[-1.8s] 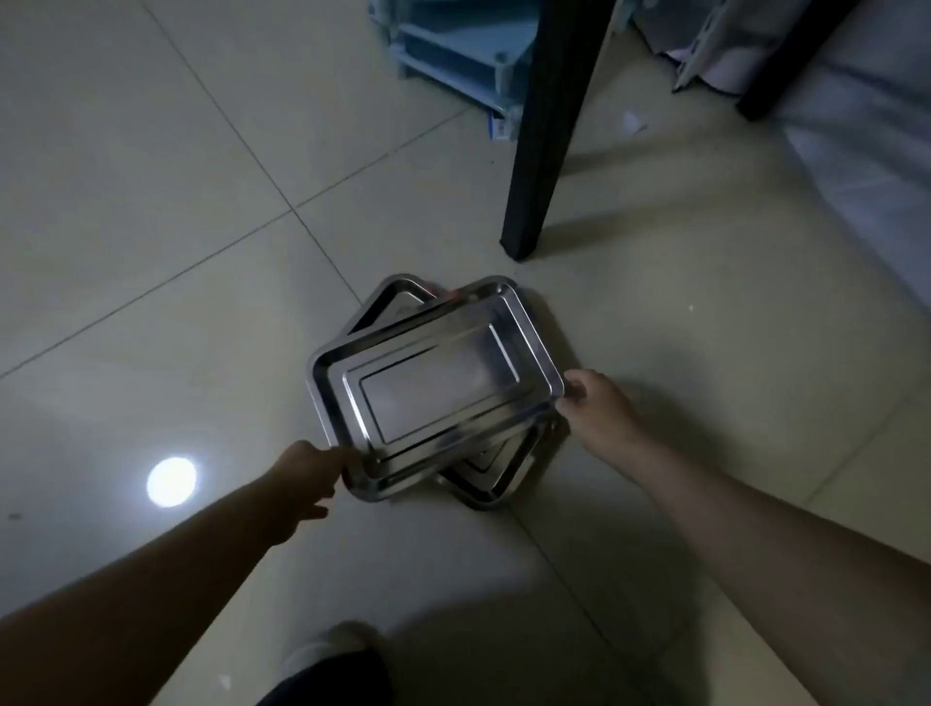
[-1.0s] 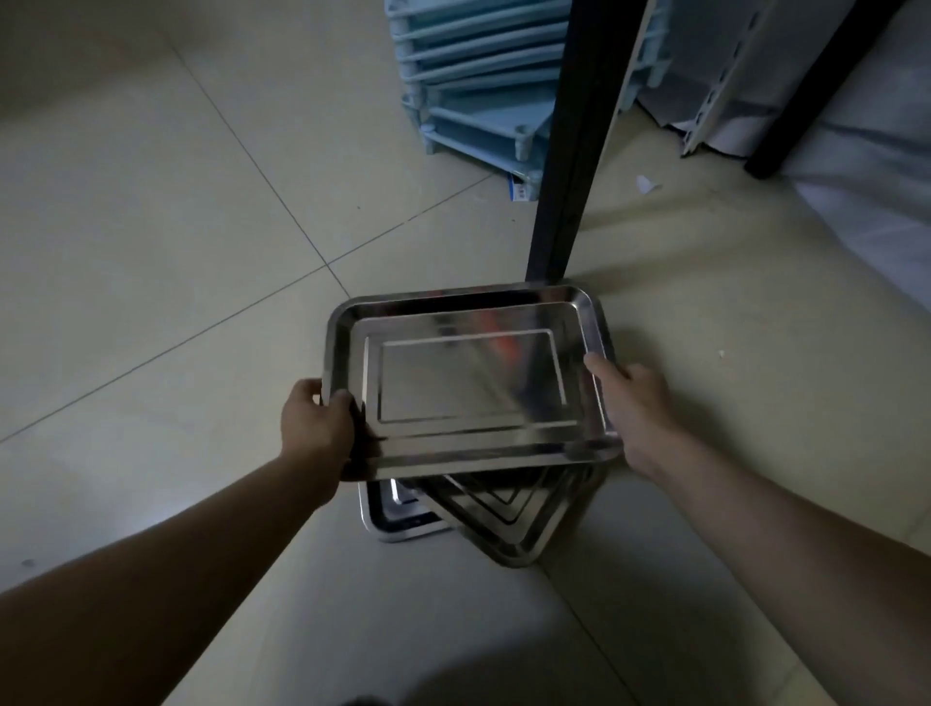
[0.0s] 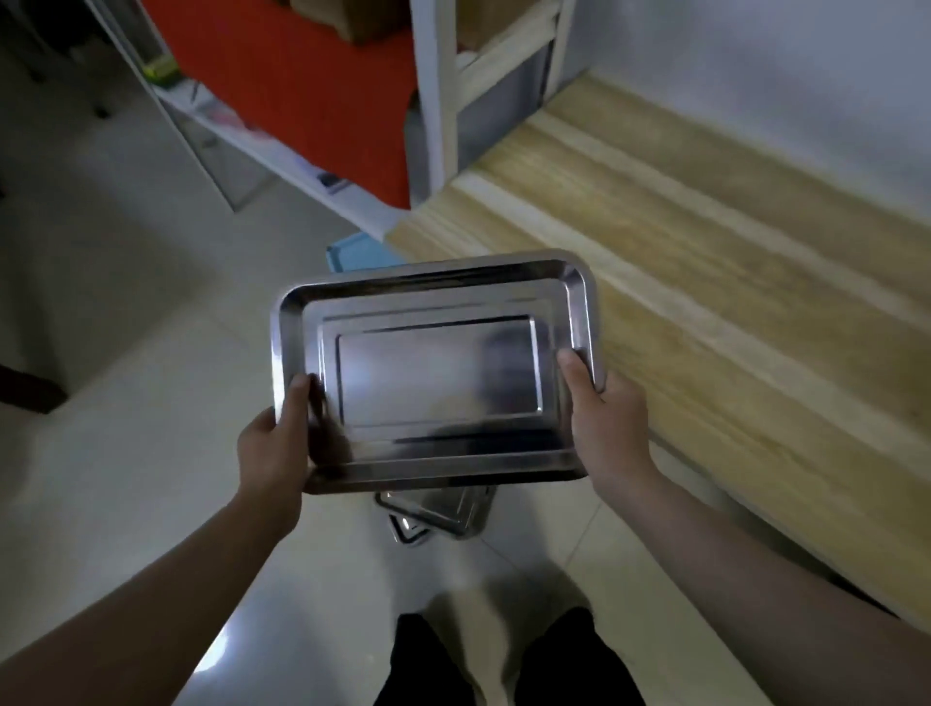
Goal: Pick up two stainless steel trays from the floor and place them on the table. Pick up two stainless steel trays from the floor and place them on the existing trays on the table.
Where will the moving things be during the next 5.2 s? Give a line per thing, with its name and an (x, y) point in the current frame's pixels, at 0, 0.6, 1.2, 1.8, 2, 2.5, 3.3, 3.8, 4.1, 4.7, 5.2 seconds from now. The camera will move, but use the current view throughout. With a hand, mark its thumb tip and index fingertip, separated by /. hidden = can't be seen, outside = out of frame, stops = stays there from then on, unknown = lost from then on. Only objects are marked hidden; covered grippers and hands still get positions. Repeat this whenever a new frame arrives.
stainless steel tray: (436, 373) (787, 345) (826, 380) (821, 379) (820, 379) (819, 382) (862, 386) stops
left hand: (304, 376)/(321, 415) (671, 319)/(667, 310) (744, 349)/(740, 332) (749, 346)/(738, 331) (747, 342)/(743, 325) (739, 346)/(733, 326) (596, 329)/(597, 327) (406, 444)/(410, 444) (377, 519)/(380, 521) (417, 530)/(420, 534) (414, 513)/(415, 521)
right hand: (568, 350)/(577, 399) outside outside outside outside outside (825, 409)/(826, 382) (572, 451)/(566, 428) (514, 490)/(507, 476) (490, 499)/(479, 497) (465, 470)/(464, 460)

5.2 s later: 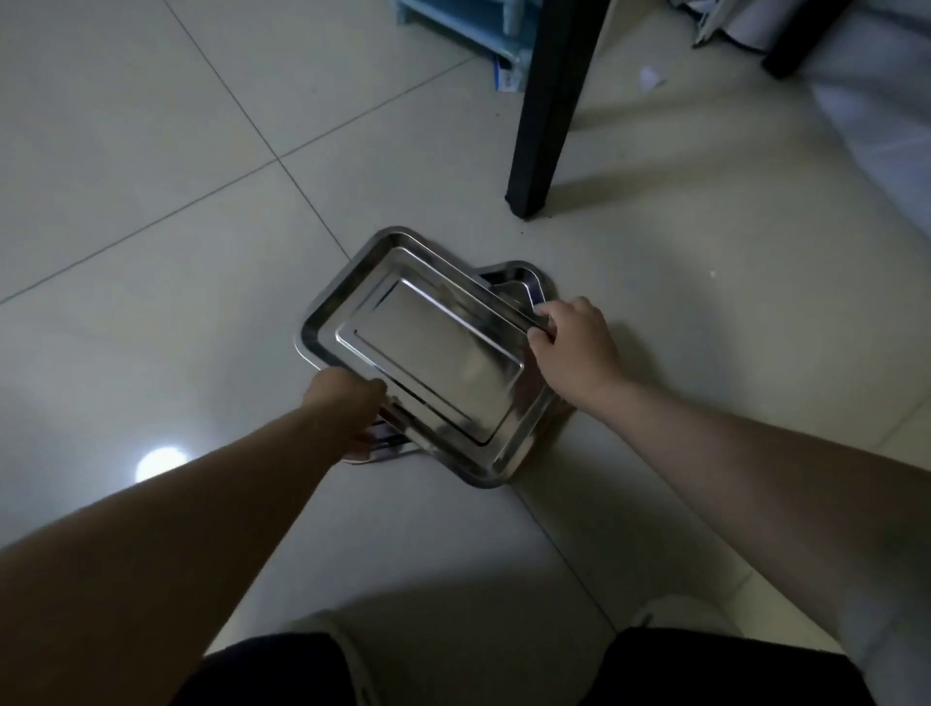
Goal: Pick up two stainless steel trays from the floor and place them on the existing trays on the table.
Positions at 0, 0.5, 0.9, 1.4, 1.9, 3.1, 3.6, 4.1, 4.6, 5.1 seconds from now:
stainless steel tray: (431, 357) (435, 361) (436, 364) (428, 283) (241, 107) hidden hidden hidden hidden hidden
left hand: (381, 390)/(377, 408) (377, 412)/(372, 417) (398, 399)/(381, 415) (356, 311)/(335, 314) (17, 287)/(45, 302) unknown
right hand: (534, 329)/(536, 310) (541, 341)/(539, 322) (536, 350)/(542, 337) (519, 270)/(554, 293) outside/(724, 33) unknown

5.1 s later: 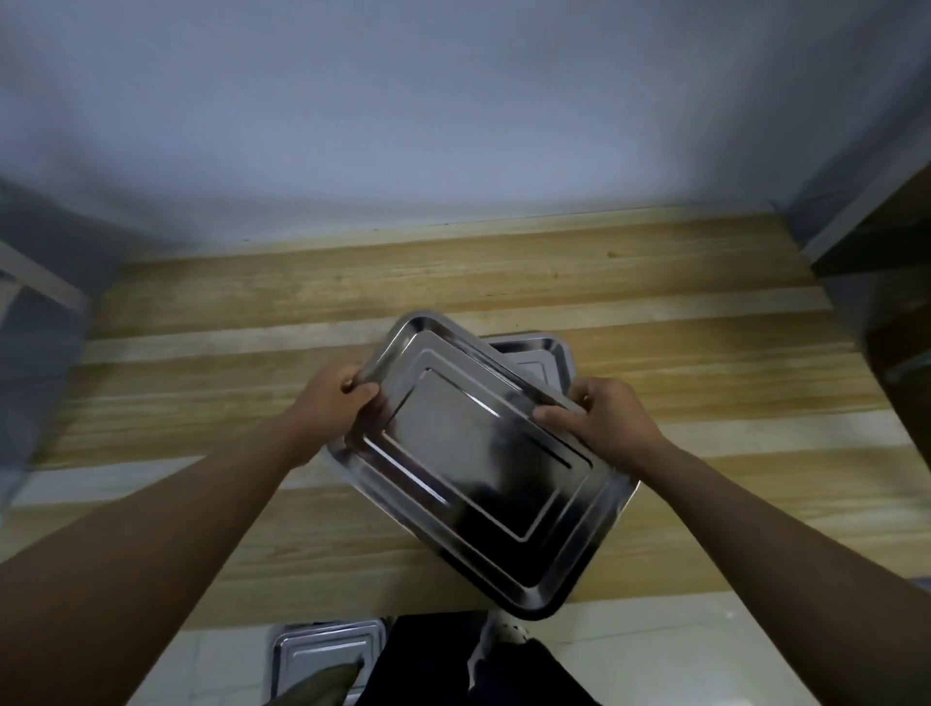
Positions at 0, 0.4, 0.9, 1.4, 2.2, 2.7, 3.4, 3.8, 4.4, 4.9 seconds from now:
stainless steel tray: (479, 456) (453, 408) (478, 426) (473, 416) (474, 412) (467, 397) stops
left hand: (372, 384)/(374, 398) (335, 410)/(342, 411) (363, 450)/(362, 446) (366, 436)/(363, 442) (370, 452)/(367, 446) (374, 486)/(344, 475) (284, 669)/(291, 657) outside outside outside
right hand: (536, 410)/(566, 419) (555, 393)/(572, 394) (585, 428)/(581, 414) (579, 414)/(576, 388) (579, 427)/(584, 392) (533, 443)/(530, 427) (425, 567)/(413, 575) outside outside (370, 681)/(362, 690)

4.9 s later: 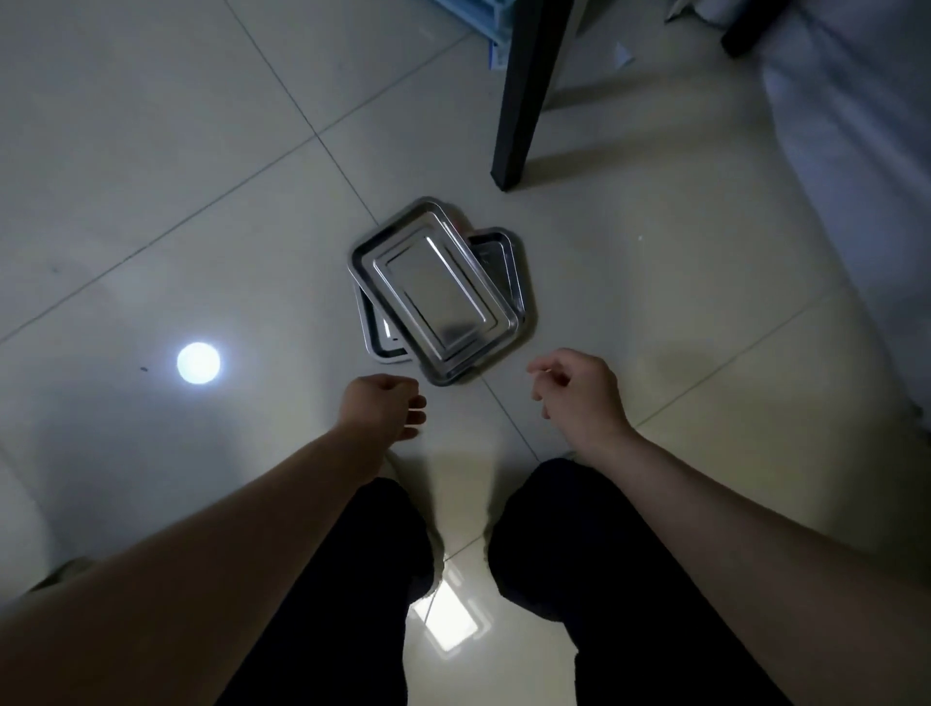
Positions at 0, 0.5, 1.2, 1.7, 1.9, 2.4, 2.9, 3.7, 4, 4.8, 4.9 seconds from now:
stainless steel tray: (435, 291) (436, 296) (439, 306) (431, 281) (435, 270) (404, 271) hidden hidden hidden hidden hidden
left hand: (412, 384)/(420, 386) (414, 332)/(405, 333) (399, 333)/(396, 335) (381, 295)/(379, 298) (383, 288)/(381, 287) (313, 305)/(327, 316) unknown
right hand: (539, 377)/(524, 372) (522, 314)/(511, 311) (502, 308)/(505, 299) (477, 271)/(495, 287) (486, 261)/(506, 278) (497, 255)/(529, 294) unknown

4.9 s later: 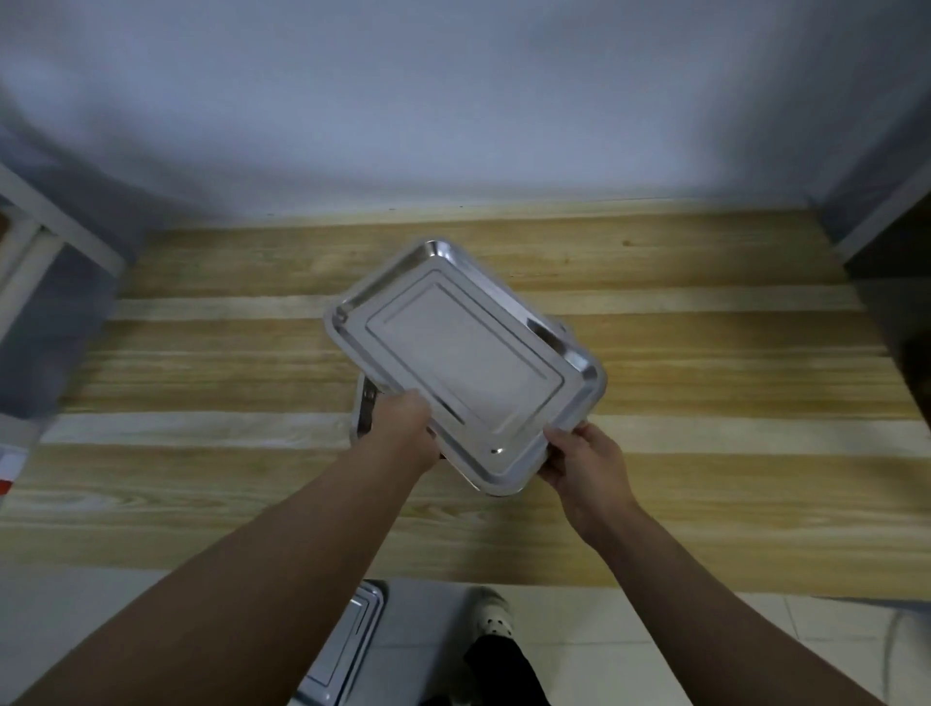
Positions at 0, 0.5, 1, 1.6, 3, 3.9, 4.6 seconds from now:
stainless steel tray: (464, 362) (480, 382) (468, 388) (467, 387) (466, 390) (466, 390) hidden
left hand: (430, 398)/(433, 387) (375, 380)/(361, 382) (356, 420)/(362, 410) (359, 426)/(360, 414) (317, 458)/(318, 455) outside outside
right hand: (546, 428)/(542, 424) (598, 377)/(584, 386) (581, 394)/(592, 378) (573, 400)/(580, 375) (468, 421)/(461, 384) (251, 661)/(238, 662) (344, 673)/(335, 681)

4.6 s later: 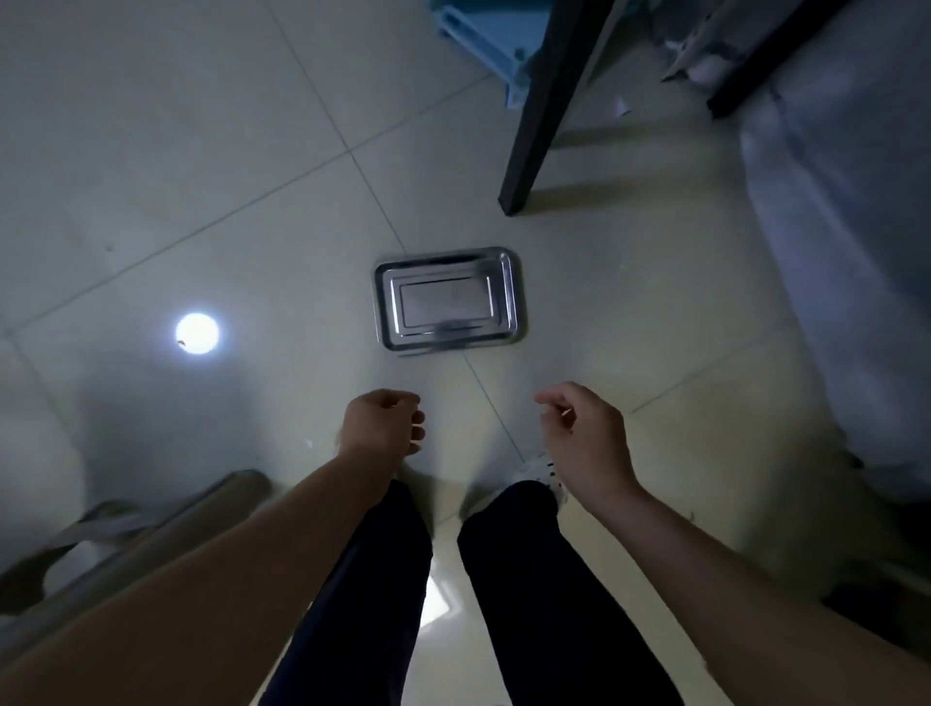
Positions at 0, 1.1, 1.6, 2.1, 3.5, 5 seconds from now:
stainless steel tray: (447, 300) (445, 302) (445, 304) (451, 281) (362, 237) hidden
left hand: (411, 402)/(422, 401) (397, 323)/(382, 330) (388, 326)/(381, 327) (399, 294)/(381, 300) (156, 145)/(214, 274) unknown
right hand: (550, 408)/(532, 400) (513, 320)/(514, 323) (513, 318)/(525, 305) (517, 288)/(512, 297) (561, 252)/(575, 331) unknown

